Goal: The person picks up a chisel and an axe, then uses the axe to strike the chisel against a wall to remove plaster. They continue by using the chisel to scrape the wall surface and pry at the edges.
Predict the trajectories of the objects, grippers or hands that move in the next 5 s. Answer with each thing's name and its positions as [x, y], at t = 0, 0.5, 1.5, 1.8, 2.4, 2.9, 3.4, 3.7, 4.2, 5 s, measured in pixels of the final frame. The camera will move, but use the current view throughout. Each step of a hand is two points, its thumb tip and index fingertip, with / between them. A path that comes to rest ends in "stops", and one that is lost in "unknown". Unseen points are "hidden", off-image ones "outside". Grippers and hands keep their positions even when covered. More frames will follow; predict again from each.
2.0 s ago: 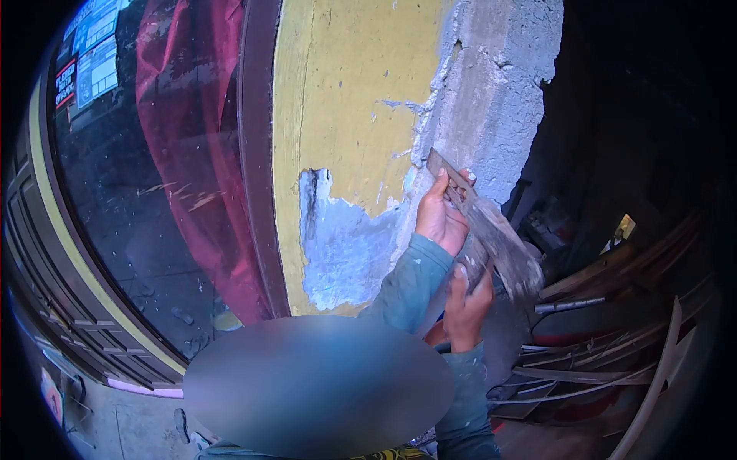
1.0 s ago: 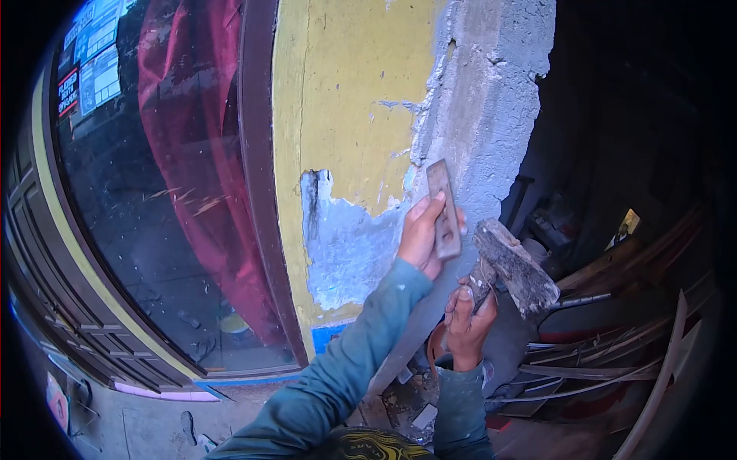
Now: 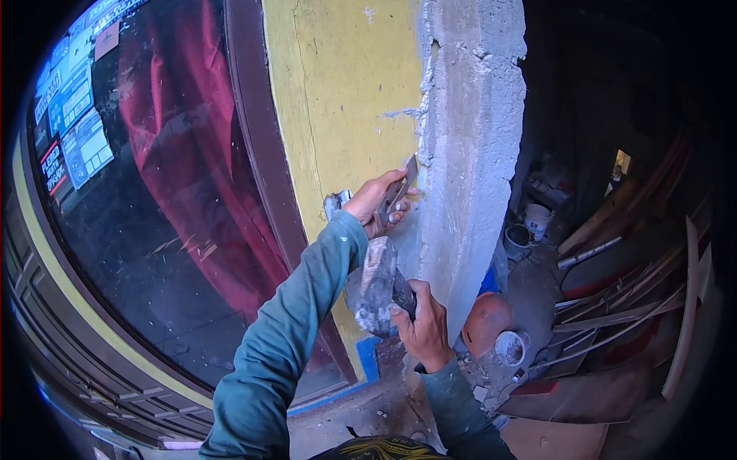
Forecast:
flat metal chisel blade: [398, 187] [394, 186] [390, 177] [386, 174] [386, 176] [389, 172] [409, 158] [405, 174] [401, 130] [397, 133]
small axe with wooden handle: [386, 290] [375, 277] [367, 292] [345, 285] [335, 257] [345, 248] [361, 233] [370, 282] [374, 283] [334, 227]
left hand: [402, 167]/[416, 194] [401, 165]/[411, 191] [398, 168]/[387, 164] [396, 164]/[385, 165] [396, 167]/[384, 170] [395, 162]/[384, 166] [403, 160]/[392, 155] [405, 173]/[389, 170] [395, 129]/[383, 129] [397, 134]/[387, 135]
right hand: [394, 304]/[409, 284] [387, 293]/[406, 271] [388, 312]/[402, 285] [373, 304]/[386, 275] [360, 279]/[377, 258] [362, 268]/[378, 246] [377, 262]/[394, 239] [390, 302]/[405, 278] [398, 303]/[412, 277] [356, 245]/[371, 217]

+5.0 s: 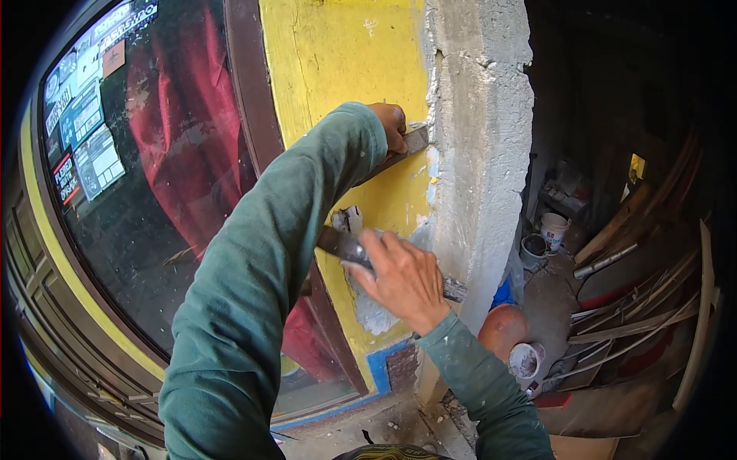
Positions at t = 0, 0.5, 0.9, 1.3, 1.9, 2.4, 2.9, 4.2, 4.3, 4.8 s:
flat metal chisel blade: [403, 147] [405, 145] [406, 145] [403, 146] [408, 144] [399, 130] [399, 134] [405, 125] [404, 129] [438, 197]
small axe with wooden handle: [337, 244] [354, 234] [351, 235] [362, 223] [363, 225] [364, 247] [346, 218] [353, 251] [384, 271] [532, 225]
left hand: [403, 148]/[393, 149] [404, 146]/[393, 146] [404, 144]/[392, 145] [404, 147]/[391, 151] [405, 139]/[392, 141] [403, 127]/[387, 132] [401, 133]/[388, 136] [400, 123]/[385, 123] [407, 128]/[393, 135] [422, 182]/[434, 190]
right hand: [360, 261]/[374, 234] [364, 249]/[382, 223] [368, 252]/[385, 223] [366, 249]/[384, 221] [362, 246]/[377, 217] [388, 273]/[406, 246] [347, 244]/[369, 224] [377, 281]/[397, 258] [405, 293]/[421, 276] [460, 248]/[469, 236]

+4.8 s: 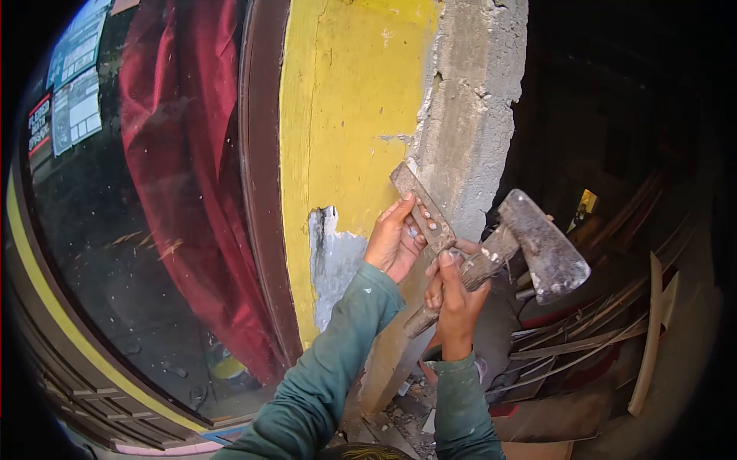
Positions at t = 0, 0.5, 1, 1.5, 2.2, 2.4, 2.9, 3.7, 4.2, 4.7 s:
flat metal chisel blade: [423, 207] [392, 168] [402, 154] [395, 150] [397, 149] [396, 144] [400, 150] [396, 149] [413, 212] [433, 145]
small axe with wooden handle: [510, 239] [449, 184] [401, 206] [361, 225] [405, 231] [395, 196] [386, 220] [367, 214] [431, 295] [490, 279]
left hand: [409, 191]/[419, 200] [389, 161]/[405, 170] [391, 149]/[397, 149] [386, 146]/[391, 143] [387, 144]/[393, 148] [388, 143]/[393, 148] [392, 145]/[398, 147] [391, 145]/[392, 153] [404, 197]/[412, 207] [420, 135]/[430, 144]
right hand: [446, 255]/[451, 245] [386, 188]/[401, 187] [360, 226]/[397, 226] [308, 239]/[378, 226] [368, 238]/[401, 228] [358, 220]/[393, 216] [360, 227]/[387, 220] [363, 235]/[372, 207] [389, 297]/[418, 293] [453, 295]/[464, 285]

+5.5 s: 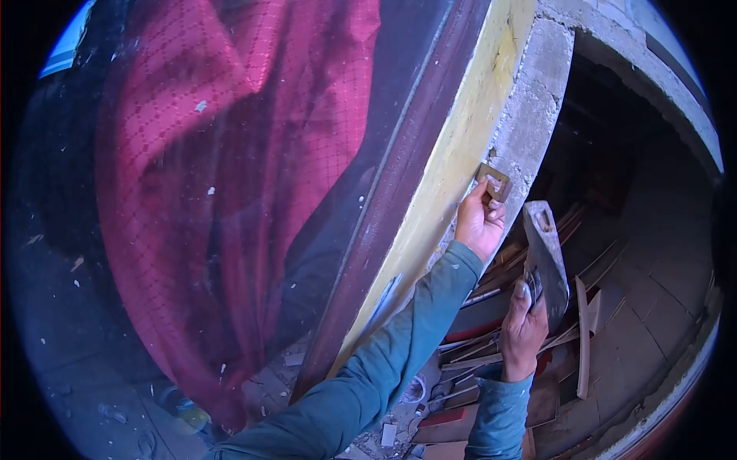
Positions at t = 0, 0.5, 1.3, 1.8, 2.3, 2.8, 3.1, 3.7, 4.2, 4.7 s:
flat metal chisel blade: [493, 182] [493, 181] [510, 214] [522, 212] [517, 200] [513, 196] [513, 195] [513, 205] [508, 199] [507, 200]
small axe with wooden handle: [541, 262] [533, 220] [562, 246] [564, 281] [570, 277] [544, 240] [553, 240] [572, 265] [548, 242] [551, 241]
left hand: [484, 175]/[489, 179] [485, 176]/[489, 179] [502, 203]/[505, 214] [518, 206]/[518, 212] [511, 192]/[514, 200] [510, 192]/[514, 199] [509, 192]/[513, 198] [509, 199]/[511, 205] [504, 196]/[507, 203] [503, 198]/[505, 203]
right hand: [523, 280]/[529, 266] [526, 243]/[533, 233] [543, 273]/[539, 265] [561, 299]/[539, 292] [567, 297]/[547, 281] [543, 265]/[533, 251] [551, 265]/[541, 251] [566, 286]/[549, 274] [543, 269]/[535, 255] [547, 270]/[538, 255]

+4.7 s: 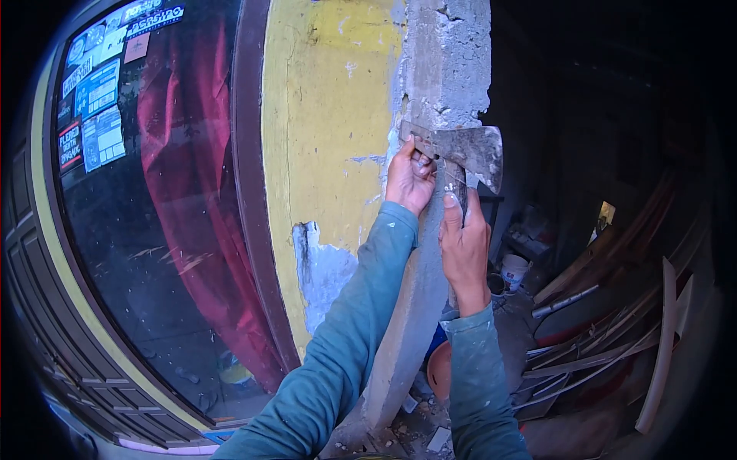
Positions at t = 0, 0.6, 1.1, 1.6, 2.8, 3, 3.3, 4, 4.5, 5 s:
flat metal chisel blade: [418, 138] [426, 138] [415, 133] [434, 194] [411, 160] [414, 162] [411, 161] [414, 156] [417, 168] [417, 198]
small axe with wooden handle: [458, 163] [493, 178] [452, 169] [499, 219] [450, 203] [456, 206] [449, 202] [478, 195] [465, 206] [470, 226]
left hand: [410, 137]/[418, 142] [414, 133]/[422, 137] [407, 129]/[415, 132] [419, 181]/[431, 186] [401, 158]/[411, 162] [401, 157]/[410, 160] [401, 157]/[411, 161] [403, 152]/[414, 156] [403, 162]/[412, 166] [403, 193]/[414, 196]
right hand: [450, 200]/[456, 188] [477, 209]/[469, 204] [440, 199]/[452, 186] [483, 245]/[469, 244] [434, 231]/[444, 222] [436, 230]/[445, 220] [436, 227]/[445, 221] [457, 225]/[452, 222] [441, 233]/[441, 227] [451, 251]/[445, 250]

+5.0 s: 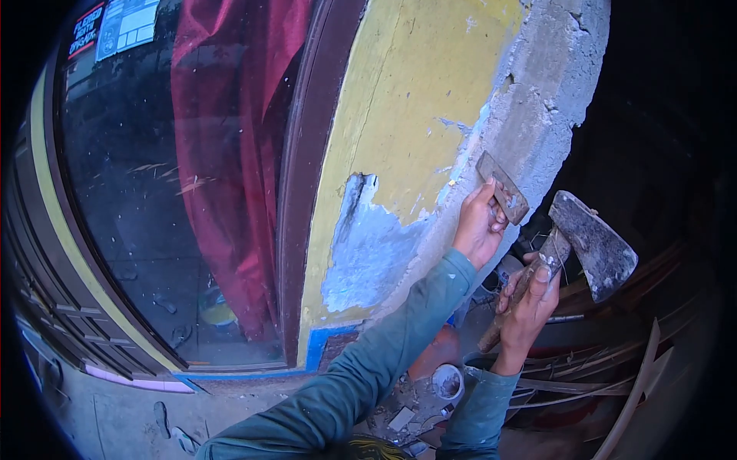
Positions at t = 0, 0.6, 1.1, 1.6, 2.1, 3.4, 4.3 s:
flat metal chisel blade: [502, 187] [485, 180] [458, 231] [494, 102] [480, 184] [415, 288] [407, 275]
small axe with wooden handle: [567, 244] [519, 242] [518, 313] [502, 359] [471, 384] [487, 384] [475, 385]
left hand: [488, 177]/[499, 185] [478, 174]/[488, 182] [459, 214]/[463, 221] [499, 111]/[487, 102] [482, 198]/[479, 169] [424, 282]/[419, 283] [415, 279]/[407, 282]
right hand: [546, 264]/[529, 257] [503, 266]/[497, 261] [504, 330]/[490, 320] [494, 372]/[479, 369] [467, 394]/[455, 396] [487, 394]/[474, 401] [473, 398]/[463, 406]

